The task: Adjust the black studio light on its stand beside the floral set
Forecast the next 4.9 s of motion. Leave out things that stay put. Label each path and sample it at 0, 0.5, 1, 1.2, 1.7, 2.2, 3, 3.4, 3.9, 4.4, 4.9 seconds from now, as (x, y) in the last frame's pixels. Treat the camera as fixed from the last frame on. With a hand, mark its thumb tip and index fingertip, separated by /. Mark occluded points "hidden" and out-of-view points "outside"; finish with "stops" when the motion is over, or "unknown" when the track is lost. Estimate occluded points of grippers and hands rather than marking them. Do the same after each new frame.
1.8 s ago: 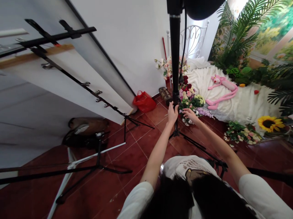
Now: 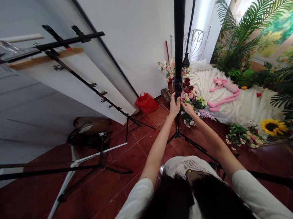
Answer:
black studio light with reflector on tripod stand: (178, 87) (178, 88) (178, 91) (178, 90) (178, 91) (177, 93) (179, 95) (229, 142) stops
left hand: (179, 97)/(179, 94) (179, 97)/(179, 94) (178, 103)/(180, 103) (178, 106)/(179, 105) (178, 105)/(180, 105) (179, 104)/(180, 104) (180, 112)/(176, 108) (238, 141)/(239, 144) outside outside outside
right hand: (180, 102)/(184, 108) (181, 102)/(180, 106) (182, 103)/(176, 106) (185, 103)/(177, 106) (186, 102)/(179, 107) unknown

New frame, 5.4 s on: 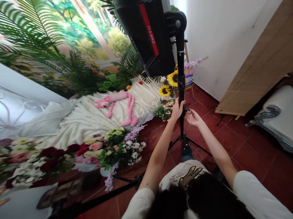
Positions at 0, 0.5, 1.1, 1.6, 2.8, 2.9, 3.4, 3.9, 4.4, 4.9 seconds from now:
black red-striped studio light on tripod stand: (182, 84) (182, 84) (181, 83) (182, 83) (182, 82) (182, 83) (181, 93) (181, 96) stops
left hand: (183, 101)/(183, 99) (183, 101)/(184, 101) (183, 104)/(183, 105) (183, 105)/(183, 104) (184, 105)/(183, 103) (184, 105)/(183, 103) (184, 106)/(184, 103) (186, 107)/(184, 104) (184, 106)/(183, 104) (183, 106)/(183, 104)
right hand: (188, 111)/(190, 112) (188, 110)/(190, 111) (188, 110)/(189, 111) (187, 111)/(188, 112) (178, 93)/(183, 82) (178, 92)/(183, 82) (179, 102)/(184, 92) (180, 105)/(183, 96) (187, 114)/(185, 110) (189, 115)/(187, 110)

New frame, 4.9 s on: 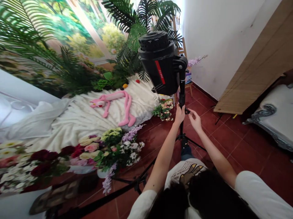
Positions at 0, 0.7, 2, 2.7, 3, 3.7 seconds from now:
black red-striped studio light on tripod stand: (182, 96) (182, 97) (182, 97) (183, 99) (182, 102) (163, 144)
left hand: (183, 105)/(183, 103) (183, 105)/(183, 104) (184, 105)/(183, 103) (184, 105)/(184, 104) (182, 112)/(181, 110) (120, 171)/(126, 169)
right hand: (189, 114)/(188, 110) (192, 112)/(191, 112) (190, 114)/(186, 111) (191, 109)/(187, 109) (187, 115)/(184, 117) (132, 148)/(133, 152)

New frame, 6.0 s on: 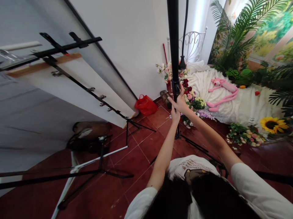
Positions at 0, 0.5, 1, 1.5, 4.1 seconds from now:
black studio light with reflector on tripod stand: (176, 88) (173, 90) (175, 94) (174, 96) (175, 103)
left hand: (178, 105)/(178, 104) (178, 107)/(179, 104) (183, 110)/(179, 105) (181, 109)/(179, 106) (181, 109)/(177, 107)
right hand: (167, 98)/(171, 84) (171, 96)/(174, 86) (172, 107)/(174, 98) (182, 114)/(182, 103) (190, 106)/(185, 109)

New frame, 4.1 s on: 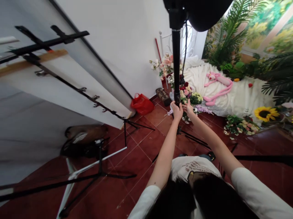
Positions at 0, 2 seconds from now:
black red-striped studio light on tripod stand: (270, 159) outside
left hand: (180, 103)/(176, 101) outside

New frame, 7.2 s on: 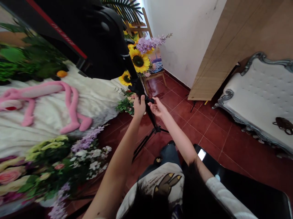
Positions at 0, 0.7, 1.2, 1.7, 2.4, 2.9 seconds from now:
black red-striped studio light on tripod stand: (136, 84) (138, 86) (140, 86) (140, 86) (142, 80) (140, 72)
right hand: (150, 98)/(149, 101) (149, 100)/(149, 99) (156, 106)/(155, 109) (136, 95)/(140, 92) (128, 87)/(137, 91) (118, 73)/(133, 83)

